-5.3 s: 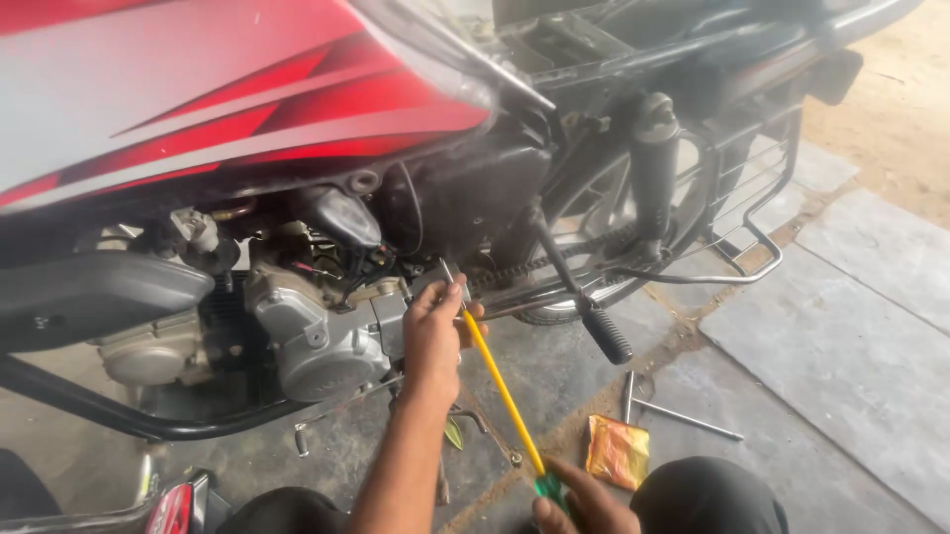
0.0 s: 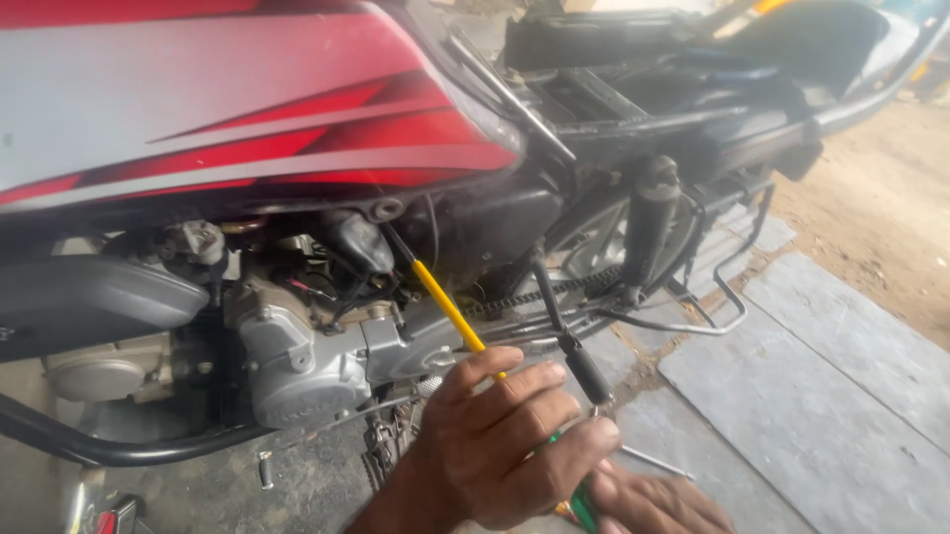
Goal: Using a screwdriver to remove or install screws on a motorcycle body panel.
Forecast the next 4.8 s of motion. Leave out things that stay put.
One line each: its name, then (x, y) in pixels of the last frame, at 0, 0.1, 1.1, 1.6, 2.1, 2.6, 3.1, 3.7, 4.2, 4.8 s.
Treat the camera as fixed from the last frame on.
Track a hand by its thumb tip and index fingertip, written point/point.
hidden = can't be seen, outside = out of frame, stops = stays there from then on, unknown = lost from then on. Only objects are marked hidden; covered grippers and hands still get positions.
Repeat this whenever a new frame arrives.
long screwdriver with yellow shaft and green handle: (482, 353) (484, 354) (494, 365) (502, 375) (500, 370) (482, 350) (492, 354) (472, 358) (492, 360) (506, 356)
left hand: (603, 447)/(601, 426) (605, 456)/(597, 433) (613, 408)/(564, 394) (586, 380)/(524, 378) (585, 380)/(527, 379) (548, 357)/(518, 361) (570, 384)/(517, 369) (549, 328)/(486, 361) (593, 366)/(523, 387) (588, 343)/(518, 371)

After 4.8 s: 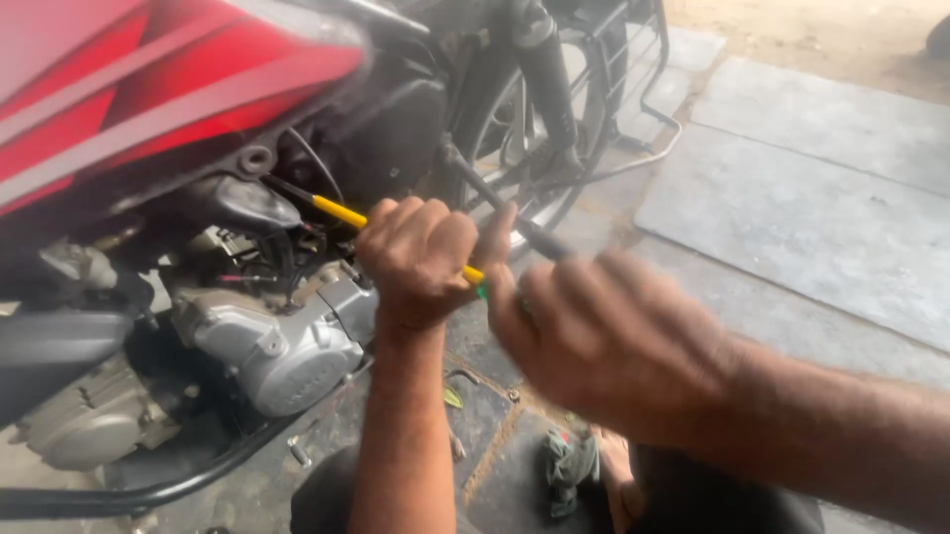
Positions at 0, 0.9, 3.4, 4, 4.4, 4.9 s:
long screwdriver with yellow shaft and green handle: (427, 252) (398, 256) (412, 289) (596, 167) (584, 166) (577, 214)
left hand: (502, 205)/(451, 262) (511, 262)/(478, 256) (505, 282)/(456, 315) (677, 186)/(615, 209) (658, 177)/(612, 203) (658, 219)/(617, 239)
right hand: (511, 327)/(521, 288) (506, 324)/(481, 292) (632, 358)/(633, 381) (729, 242)/(696, 252) (716, 236)/(682, 257) (745, 272)/(705, 301)

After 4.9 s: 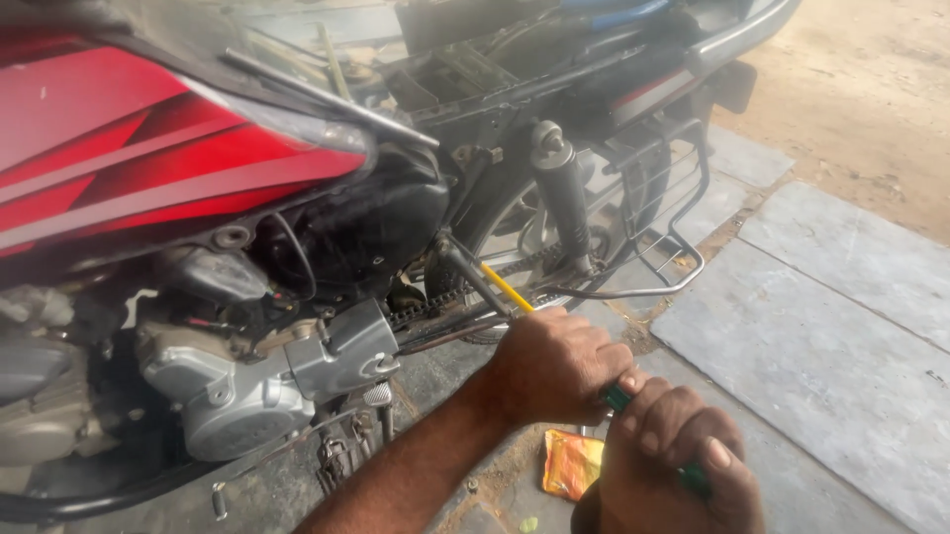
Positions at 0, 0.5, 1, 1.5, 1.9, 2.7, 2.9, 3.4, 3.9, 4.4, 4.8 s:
long screwdriver with yellow shaft and green handle: (558, 337) (547, 373) (566, 315) (560, 291) (593, 252) (581, 314) (598, 299) (587, 278) (580, 276) (583, 271) (593, 275)
left hand: (639, 369)/(594, 375) (623, 402)/(574, 411) (635, 338)/(596, 343) (629, 324)/(592, 326) (674, 276)/(622, 286) (656, 334)/(616, 339) (655, 327)/(633, 335) (674, 320)/(627, 314) (658, 301)/(608, 310) (658, 293)/(619, 306) (662, 300)/(631, 314)
right hand: (723, 459)/(674, 475) (625, 504)/(611, 500) (615, 438)/(602, 431) (624, 412)/(610, 408) (784, 379)/(709, 327) (737, 425)/(730, 436) (729, 406)/(724, 398) (642, 365)/(643, 345) (634, 347)/(640, 334) (644, 334)/(648, 307) (648, 358)/(652, 328)

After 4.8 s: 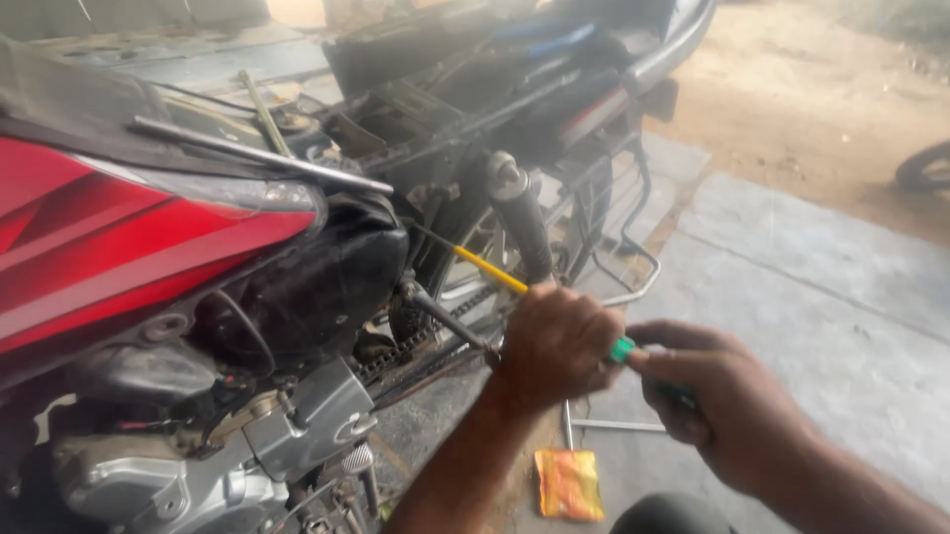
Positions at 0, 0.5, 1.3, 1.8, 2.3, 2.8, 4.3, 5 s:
left hand: (624, 323)/(595, 340) (627, 322)/(591, 344) (629, 309)/(587, 333) (637, 326)/(590, 335) (631, 312)/(589, 331) (634, 319)/(593, 330) (616, 386)/(614, 358) (624, 376)/(612, 363)
right hand: (619, 381)/(616, 347) (626, 359)/(622, 373) (642, 376)/(627, 345) (615, 383)/(615, 351) (626, 372)/(621, 350) (620, 368)/(620, 358) (669, 409)/(604, 378) (717, 359)/(667, 322)

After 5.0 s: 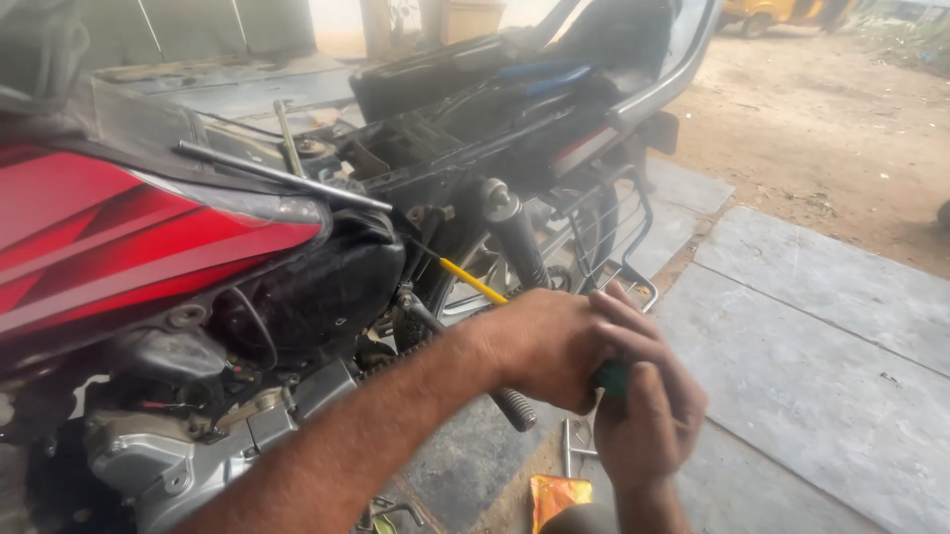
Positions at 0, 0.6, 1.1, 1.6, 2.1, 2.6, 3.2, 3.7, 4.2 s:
long screwdriver with yellow shaft and green handle: (528, 319) (528, 325) (532, 329) (528, 333) (525, 326) (515, 339) (526, 350) (439, 408) (421, 393)
left hand: (593, 387)/(583, 374) (630, 363)/(614, 360) (589, 423)/(580, 412) (632, 375)/(590, 371) (607, 325)/(588, 366) (592, 432)/(572, 417) (584, 358)/(564, 345) (461, 360)/(434, 329) (443, 339)/(399, 308)
right hand: (654, 364)/(616, 331) (628, 366)/(619, 319) (640, 384)/(627, 351) (628, 382)/(626, 332) (707, 381)/(696, 410) unknown

